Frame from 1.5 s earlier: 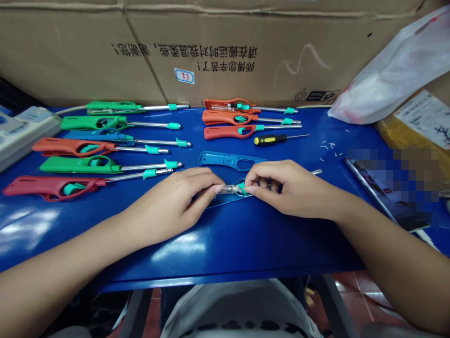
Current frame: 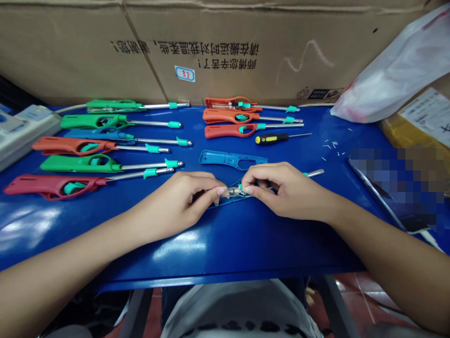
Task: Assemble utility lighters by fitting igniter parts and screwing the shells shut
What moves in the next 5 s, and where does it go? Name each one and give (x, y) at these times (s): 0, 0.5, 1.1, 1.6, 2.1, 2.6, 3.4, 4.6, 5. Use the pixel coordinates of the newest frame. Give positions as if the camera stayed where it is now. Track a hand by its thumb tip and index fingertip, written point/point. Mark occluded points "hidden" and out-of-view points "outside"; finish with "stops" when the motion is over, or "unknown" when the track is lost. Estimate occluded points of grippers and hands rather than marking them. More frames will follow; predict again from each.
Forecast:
left hand: (228, 191)/(231, 200) (226, 186)/(226, 196) (227, 185)/(229, 193) (224, 191)/(232, 193) (218, 191)/(225, 185) (217, 186)/(220, 188) (218, 190)/(216, 189) (218, 190)/(216, 189) (220, 192)/(217, 185)
right hand: (249, 190)/(245, 196) (247, 187)/(244, 192) (245, 187)/(243, 190) (244, 190)/(241, 197) (259, 166)/(253, 169) (261, 176)/(258, 179) (249, 188)/(250, 189) (243, 192)/(247, 187) (247, 187)/(249, 190)

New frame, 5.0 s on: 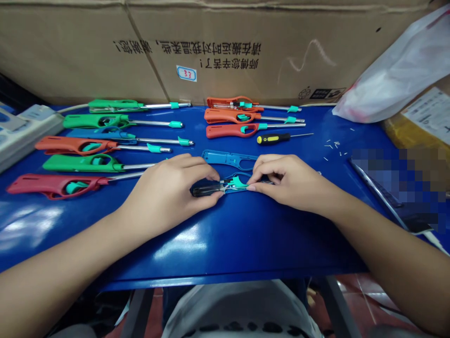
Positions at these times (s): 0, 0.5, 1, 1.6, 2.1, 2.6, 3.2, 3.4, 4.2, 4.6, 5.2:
left hand: (221, 192)/(219, 185) (231, 199)/(238, 192) (230, 200)/(237, 193) (230, 198)/(238, 191) (231, 200)/(239, 193) (230, 200)/(239, 193) (227, 197)/(236, 194) (227, 198)/(236, 195) (225, 199)/(232, 194) (218, 195)/(217, 196) (215, 196)/(216, 193)
right hand: (248, 187)/(251, 190) (254, 185)/(249, 189) (255, 183)/(253, 186) (255, 184)/(253, 188) (258, 189)/(253, 191) (263, 191)/(255, 189) (264, 189)/(259, 198) (261, 190)/(260, 199) (254, 188)/(258, 191) (254, 184)/(256, 190) (255, 184)/(259, 189)

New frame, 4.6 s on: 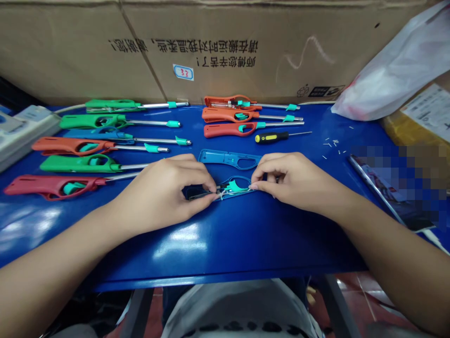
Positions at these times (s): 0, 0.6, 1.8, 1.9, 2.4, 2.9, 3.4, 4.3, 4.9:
blue lighter shell cover: (226, 158) (226, 158) (225, 160) (227, 163) (226, 181) (227, 187) (225, 187) (228, 187) (229, 178)
left hand: (215, 194)/(215, 196) (213, 196)/(213, 193) (205, 163)/(207, 157) (210, 173)/(214, 155) (212, 195)/(213, 182) (210, 200)/(214, 187) (210, 201)/(213, 189) (210, 201)/(213, 186) (211, 189)/(218, 175)
right hand: (252, 184)/(254, 189) (253, 183)/(257, 188) (257, 160)/(258, 160) (256, 159)/(258, 160) (245, 188)/(239, 169) (245, 196)/(237, 180) (244, 195)/(236, 183) (243, 196)/(235, 179) (247, 185)/(243, 173)

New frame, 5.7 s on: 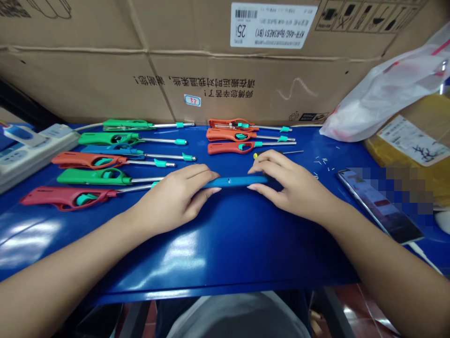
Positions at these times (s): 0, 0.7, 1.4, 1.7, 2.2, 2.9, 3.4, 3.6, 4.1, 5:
blue utility lighter body: (236, 182) (230, 181) (232, 194) (231, 185) (229, 171) (228, 181) (227, 180) (228, 182) (229, 191) (228, 182)
blue lighter shell cover: (234, 179) (229, 179) (231, 192) (230, 184) (227, 169) (227, 178) (225, 177) (226, 179) (228, 190) (226, 181)
left hand: (216, 189)/(220, 183) (223, 175)/(216, 193) (232, 204)/(239, 192) (231, 195)/(232, 182) (209, 161)/(218, 162) (225, 186)/(223, 176) (220, 185)/(219, 176) (222, 186)/(223, 178) (229, 200)/(234, 192) (219, 182)/(215, 190)
right hand: (253, 185)/(250, 178) (250, 192)/(241, 171) (246, 198)/(235, 192) (248, 189)/(240, 181) (252, 177)/(251, 178) (247, 184)/(247, 183) (245, 185)/(246, 179) (244, 187)/(241, 181) (244, 188)/(243, 189) (274, 162)/(263, 152)

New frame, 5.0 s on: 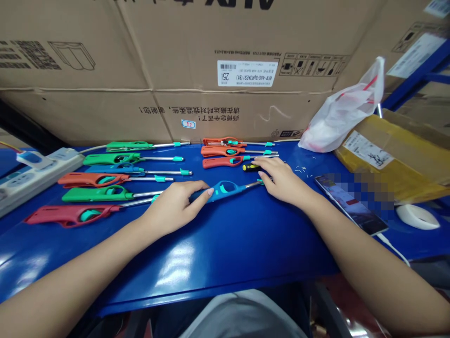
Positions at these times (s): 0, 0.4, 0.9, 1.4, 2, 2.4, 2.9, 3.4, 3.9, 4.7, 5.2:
blue utility lighter body: (221, 192) (224, 195) (229, 197) (222, 185) (223, 193) (221, 196) (221, 195) (223, 194) (226, 192) (234, 207) (237, 209)
blue lighter shell cover: (220, 191) (223, 195) (227, 197) (221, 185) (222, 193) (219, 195) (219, 194) (221, 192) hidden hidden hidden
black and yellow screwdriver: (255, 167) (255, 167) (255, 167) (255, 167) (255, 167) (255, 167) (255, 167) (255, 167) (255, 167) (260, 173) (292, 146)
left hand: (214, 191)/(210, 199) (211, 189)/(216, 195) (217, 203)/(216, 198) (208, 183)/(205, 186) (221, 199)/(218, 192) (221, 205)/(217, 205) (222, 203)/(214, 213) (222, 198)/(222, 190) (219, 196)/(217, 184) (225, 212)/(227, 203) (214, 220)/(216, 210)
right hand: (261, 173)/(251, 165) (265, 174)/(251, 165) (273, 172)/(260, 165) (268, 183)/(267, 185) (248, 192)/(244, 195) (247, 198)/(244, 199) (249, 194)/(242, 197) (248, 190)/(250, 189) (245, 195)/(245, 193) (258, 180)/(248, 169) (287, 142)/(290, 134)

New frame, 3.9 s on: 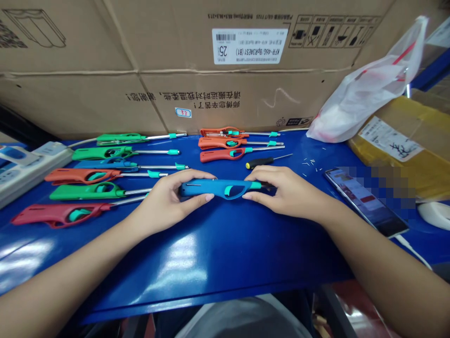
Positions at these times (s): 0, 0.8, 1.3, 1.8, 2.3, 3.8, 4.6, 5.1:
blue utility lighter body: (225, 190) (234, 206) (237, 208) (243, 205) (249, 206) stops
black and yellow screwdriver: (264, 161) (264, 167) (303, 135) (310, 138) (319, 131) (260, 160) (254, 164) (252, 166)
tiny silver screw: hidden hidden hidden hidden (291, 172) (218, 201) (213, 203) (211, 200)
left hand: (217, 196)/(214, 181) (223, 213)/(226, 201) (211, 220)/(214, 209) (213, 220)/(220, 205) (221, 224)/(227, 207) (220, 204)/(223, 204) (216, 204)/(221, 206) (214, 202)/(219, 201)
right hand: (246, 193)/(246, 191) (261, 175)/(250, 163) (297, 131)/(300, 122) (304, 131)/(309, 126) (328, 112)/(331, 115) (268, 142)/(269, 140) (256, 143)/(271, 144) (254, 154)/(264, 145)

